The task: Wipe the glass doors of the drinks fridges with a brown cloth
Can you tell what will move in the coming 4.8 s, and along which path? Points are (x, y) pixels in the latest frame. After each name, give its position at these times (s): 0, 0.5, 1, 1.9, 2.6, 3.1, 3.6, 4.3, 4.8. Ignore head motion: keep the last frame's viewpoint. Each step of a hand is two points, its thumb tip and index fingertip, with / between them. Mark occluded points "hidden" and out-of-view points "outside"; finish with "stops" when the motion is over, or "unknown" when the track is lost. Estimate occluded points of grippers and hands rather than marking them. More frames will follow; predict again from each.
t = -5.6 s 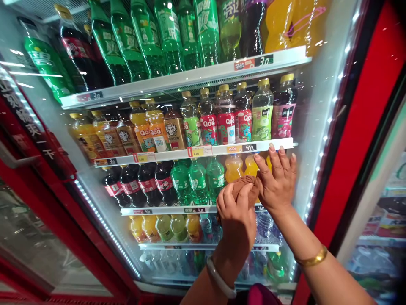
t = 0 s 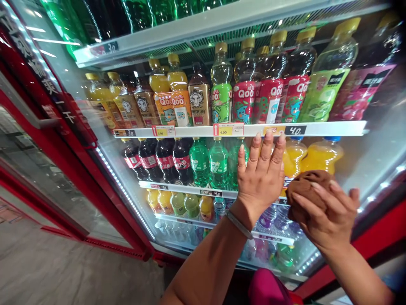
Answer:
brown cloth: (309, 191) (309, 165) (306, 176) (302, 192) (315, 179) (300, 183) (262, 180) (277, 172) (269, 181)
left hand: (279, 164)/(282, 138) (277, 165)/(281, 138) (278, 164)/(280, 138) (277, 165)/(280, 139) (274, 166)/(278, 141) (253, 167)/(262, 146) (244, 166)/(249, 147) (245, 166)/(249, 147) (241, 165)/(240, 144)
right hand: (292, 198)/(299, 196) (284, 183)/(289, 175) unknown

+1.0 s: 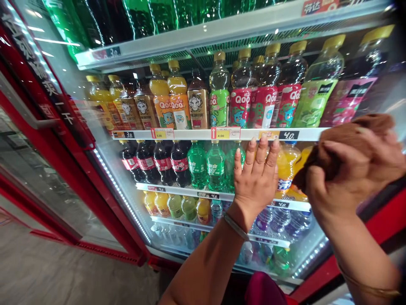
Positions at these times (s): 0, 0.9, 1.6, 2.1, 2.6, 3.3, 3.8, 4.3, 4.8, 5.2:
brown cloth: (299, 179) (296, 194) (308, 182) (294, 186) (258, 183) (272, 175) (265, 184) (257, 184) (240, 175) (235, 153)
left hand: (273, 168)/(275, 142) (272, 168)/(275, 143) (270, 169)/(273, 145) (250, 170)/(258, 149) (240, 169)/(246, 151) (242, 169)/(245, 150) (238, 168)/(237, 147) (236, 168)/(237, 149) (214, 164)/(212, 146) (207, 166)/(204, 148)

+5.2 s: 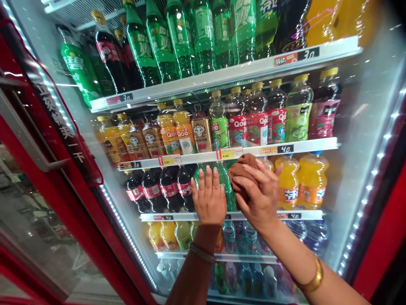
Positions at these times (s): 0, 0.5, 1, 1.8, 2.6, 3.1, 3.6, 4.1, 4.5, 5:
brown cloth: (245, 171) (246, 166) (249, 178) (235, 197) (260, 208) (264, 211) (260, 218) (252, 230) (246, 225) (247, 223)
left hand: (219, 186)/(215, 170) (219, 187)/(215, 170) (219, 187)/(216, 171) (219, 192)/(217, 178) (220, 207)/(218, 194) (220, 207)/(218, 195) (231, 226)/(228, 213) (232, 228)/(228, 213) stops
right hand: (237, 188)/(236, 184) (239, 182)/(237, 177) (240, 193)/(239, 190) (234, 213)/(228, 208) (259, 221)/(253, 214) (265, 226)/(254, 217) (266, 235)/(251, 226) (258, 244)/(250, 232) (256, 241)/(246, 232) (252, 239)/(243, 229)

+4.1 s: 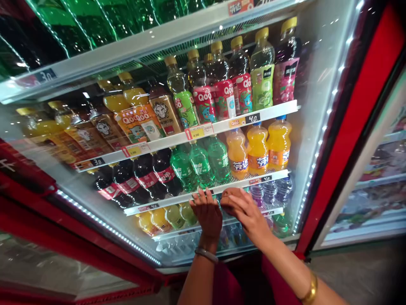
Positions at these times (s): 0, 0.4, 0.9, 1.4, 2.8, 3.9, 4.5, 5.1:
brown cloth: (229, 200) (223, 196) (224, 195) (229, 192) (272, 178) (280, 183) (279, 190) (267, 197)
left hand: (213, 202)/(207, 190) (214, 203)/(208, 191) (215, 203)/(208, 192) (215, 203)/(208, 191) (246, 196)/(244, 184) (267, 194)/(268, 179) (265, 198)/(263, 181) (226, 198)/(220, 182)
right hand: (236, 210)/(227, 202) (234, 207)/(223, 202) (230, 207)/(221, 201) (234, 204)/(224, 199) (267, 191)/(264, 185) (281, 196)/(278, 186) (280, 202)/(274, 194) (267, 205)/(261, 198)

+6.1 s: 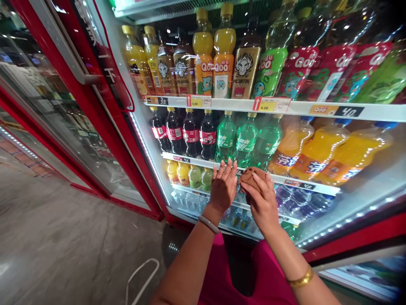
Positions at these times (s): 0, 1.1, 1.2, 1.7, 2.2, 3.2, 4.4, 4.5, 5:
brown cloth: (251, 180) (238, 180) (246, 177) (242, 178) (232, 172) (229, 103) outside outside outside
left hand: (233, 179)/(236, 163) (220, 173)/(225, 160) (221, 173)/(225, 159) (218, 178)/(224, 164) (213, 182)/(215, 168) (201, 130)/(197, 105) outside outside outside
right hand: (251, 191)/(245, 184) (245, 193)/(232, 184) (251, 191)/(241, 181) (246, 192)/(236, 181) (237, 186)/(226, 177) (227, 127)/(217, 115) outside outside outside

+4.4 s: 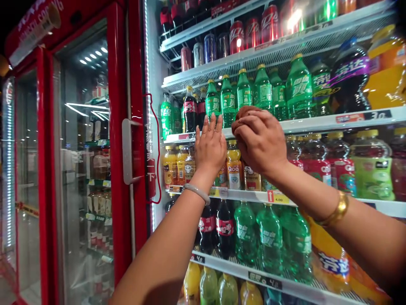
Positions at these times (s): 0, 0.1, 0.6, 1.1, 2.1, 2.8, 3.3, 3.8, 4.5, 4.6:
brown cloth: (247, 119) (232, 129) (229, 124) (226, 124) (231, 107) (275, 107) (282, 108) (270, 116) (265, 103) (291, 88)
right hand: (235, 135)/(229, 133) (227, 139)/(222, 137) (227, 134)/(225, 132) (226, 134)/(223, 132) (229, 131)/(222, 121) (259, 130)/(254, 121) (268, 128)/(260, 120) (261, 133)/(253, 126) (262, 126)/(254, 121) (275, 117)/(269, 112)

